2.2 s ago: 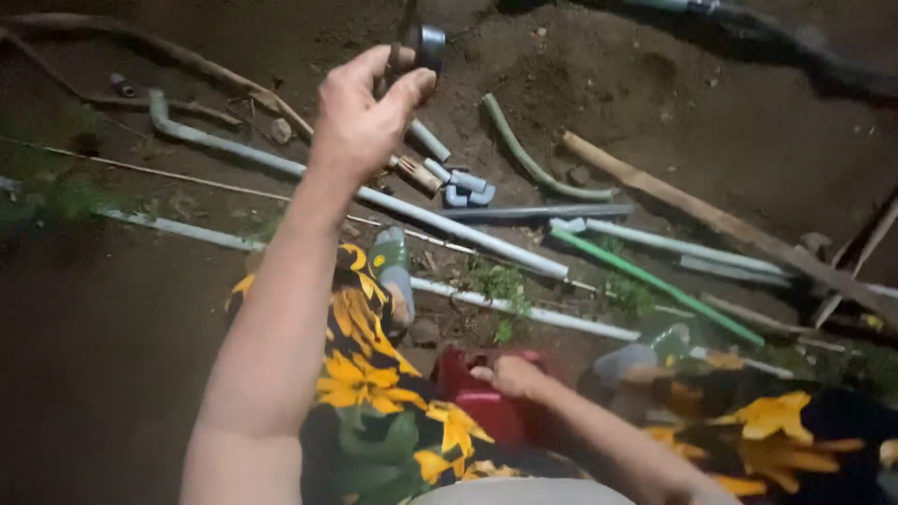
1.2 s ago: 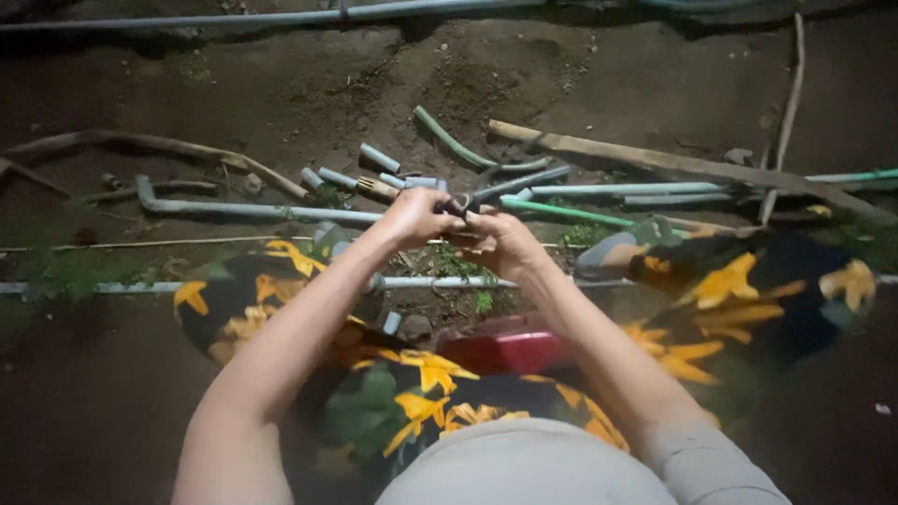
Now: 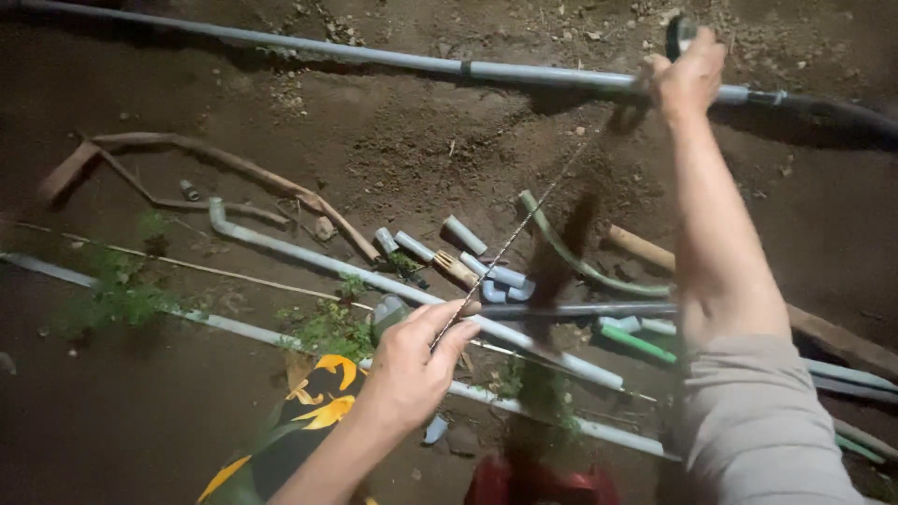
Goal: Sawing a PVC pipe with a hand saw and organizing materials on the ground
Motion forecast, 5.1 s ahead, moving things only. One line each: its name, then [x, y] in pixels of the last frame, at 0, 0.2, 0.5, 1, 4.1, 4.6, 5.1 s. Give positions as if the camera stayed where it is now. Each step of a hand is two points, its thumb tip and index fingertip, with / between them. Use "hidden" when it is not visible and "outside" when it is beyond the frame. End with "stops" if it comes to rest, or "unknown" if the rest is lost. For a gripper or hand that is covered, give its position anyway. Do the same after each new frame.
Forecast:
grey PVC pipe with elbow end: [404, 290] [404, 290] [404, 290] [404, 290] [443, 226] [394, 203] [333, 176]
hand saw blade: [519, 229] [510, 196] [532, 211] [610, 299] [593, 463] [702, 379] [676, 381]
black tape roll: [679, 36] [657, 38] [657, 38] hidden hidden hidden hidden
left hand: [473, 327]/[476, 306] [471, 319]/[484, 303] [495, 323]/[482, 346] [597, 410]/[583, 355] [243, 146]/[260, 160] unknown
right hand: [654, 58]/[694, 35] [561, 196]/[573, 208] [486, 375]/[476, 356] [548, 419]/[556, 385] outside [754, 495]/[779, 478] [738, 496]/[750, 471]

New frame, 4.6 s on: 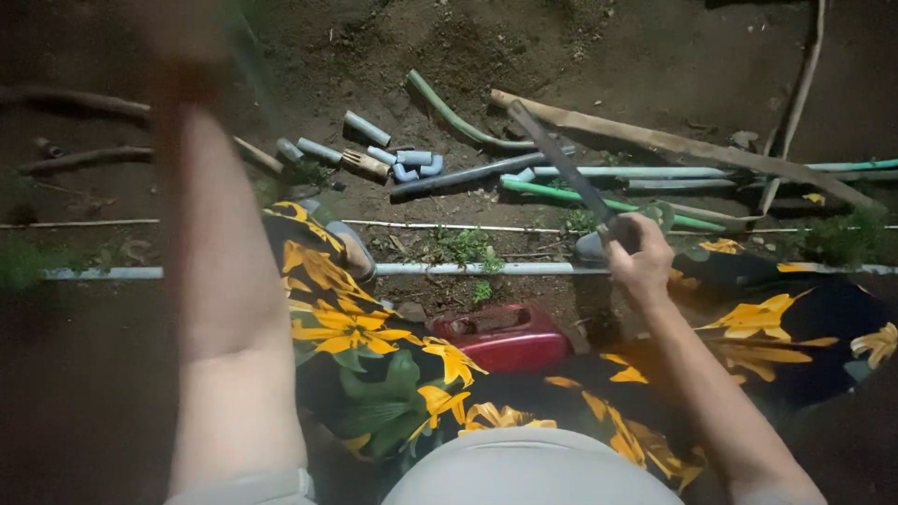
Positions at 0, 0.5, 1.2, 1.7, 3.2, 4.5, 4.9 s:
grey PVC pipe with elbow end: [279, 117] [203, 86] [337, 134] stops
hand saw blade: [561, 166] [545, 177] [846, 55] [715, 110] [700, 33] [708, 119] [592, 75]
bright green pipe: [617, 206] [617, 206] [617, 206] [617, 206] [617, 206] [630, 186] [633, 176]
light blue straight pipe: [638, 173] [638, 173] [638, 173] [638, 173] [637, 176] [639, 151] [639, 151]
right hand: [613, 241]/[624, 216] [604, 246]/[607, 224] [808, 98]/[813, 96] [721, 127]/[729, 113] [681, 140]/[679, 134] [695, 129]/[699, 123] [654, 150]/[654, 136]

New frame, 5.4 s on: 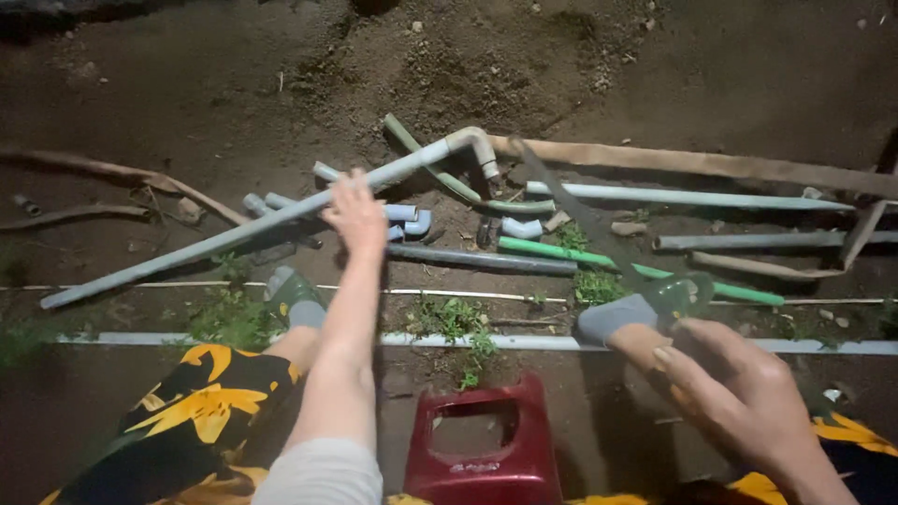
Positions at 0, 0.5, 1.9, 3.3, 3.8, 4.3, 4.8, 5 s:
grey PVC pipe with elbow end: [274, 220] [261, 239] [305, 442] [290, 352] [270, 383] [281, 335] [273, 324] [266, 336]
hand saw blade: [582, 224] [555, 234] outside [641, 402] [522, 371] [463, 405] [463, 376] [461, 379]
left hand: [378, 205]/[356, 171] [356, 204]/[358, 196] [426, 354]/[421, 325] [463, 273]/[467, 237] [470, 298]/[471, 259] [463, 259]/[464, 227] [460, 243]/[466, 215] [454, 251]/[460, 231]
right hand: [670, 364]/[678, 334] [611, 337]/[618, 323] outside [584, 499]/[585, 489] [509, 467]/[520, 434] [490, 498]/[495, 459] [496, 474]/[495, 431] [490, 472]/[490, 431]

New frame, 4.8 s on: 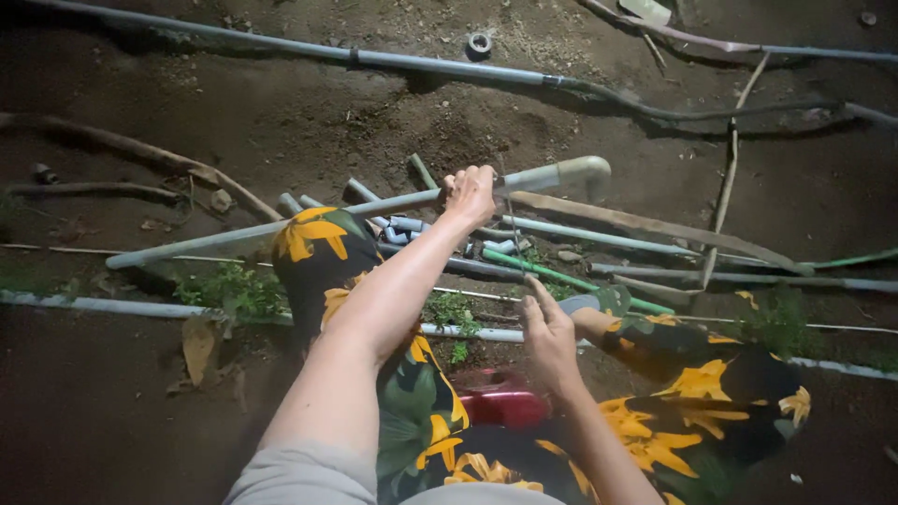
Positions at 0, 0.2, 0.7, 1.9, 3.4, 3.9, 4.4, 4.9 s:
grey PVC pipe with elbow end: [368, 209] [367, 209] [370, 212] [350, 178] [398, 184] stops
hand saw blade: [514, 224] [513, 224] [511, 204] [534, 223] [531, 205] [530, 200] [531, 203] [530, 194]
left hand: [486, 196]/[491, 180] [485, 196]/[489, 185] [488, 199]/[489, 188] [505, 212]/[508, 195] [502, 188]/[504, 173] [502, 187]/[503, 172] [501, 184]/[504, 172] [504, 191]/[504, 175]
right hand: [530, 299]/[528, 273] [527, 296]/[526, 271] [523, 263]/[521, 241] [537, 295]/[538, 270] [537, 284]/[540, 261] [534, 278]/[538, 253] [535, 272]/[539, 249] [536, 266]/[541, 243]

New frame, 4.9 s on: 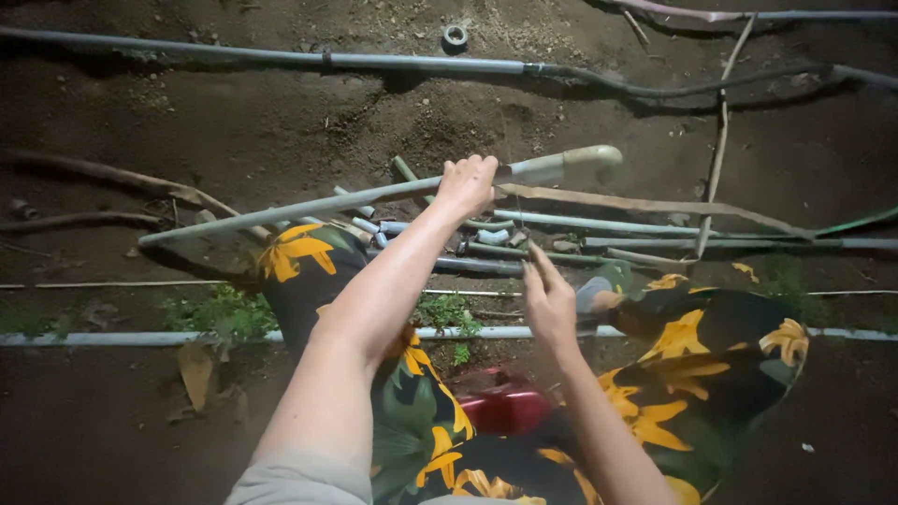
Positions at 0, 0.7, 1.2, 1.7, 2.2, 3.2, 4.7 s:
right hand: [527, 268]/[531, 243] [525, 283]/[526, 258] [520, 275]/[526, 252] [525, 269]/[526, 245] [520, 262]/[523, 236] [521, 246]/[525, 224] [516, 247]/[521, 225]

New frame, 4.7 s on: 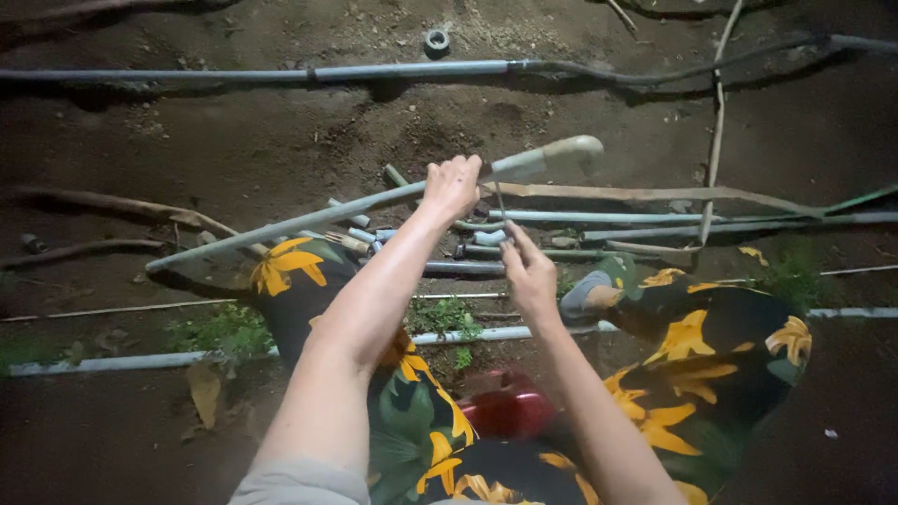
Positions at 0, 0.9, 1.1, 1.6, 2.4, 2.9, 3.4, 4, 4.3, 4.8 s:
hand saw blade: [497, 185] [513, 204] [506, 204] [502, 209] [501, 189] [499, 185] [498, 185] [501, 196] [499, 198] [505, 211]
left hand: [474, 188]/[473, 173] [471, 180]/[474, 155] [475, 179]/[477, 154] [475, 177]/[476, 156] [475, 187]/[474, 171] [477, 188]/[472, 171] [476, 185]/[473, 167] [479, 200]/[475, 183] [474, 189]/[475, 181] [476, 192]/[481, 193]
right hand: [504, 247]/[508, 224] [524, 289]/[526, 263] [526, 289]/[527, 261] [521, 292]/[523, 264] [516, 261]/[517, 236] [510, 253]/[512, 229] [509, 248]/[511, 226] [514, 264]/[518, 241] [510, 268]/[515, 243] [518, 277]/[522, 251]

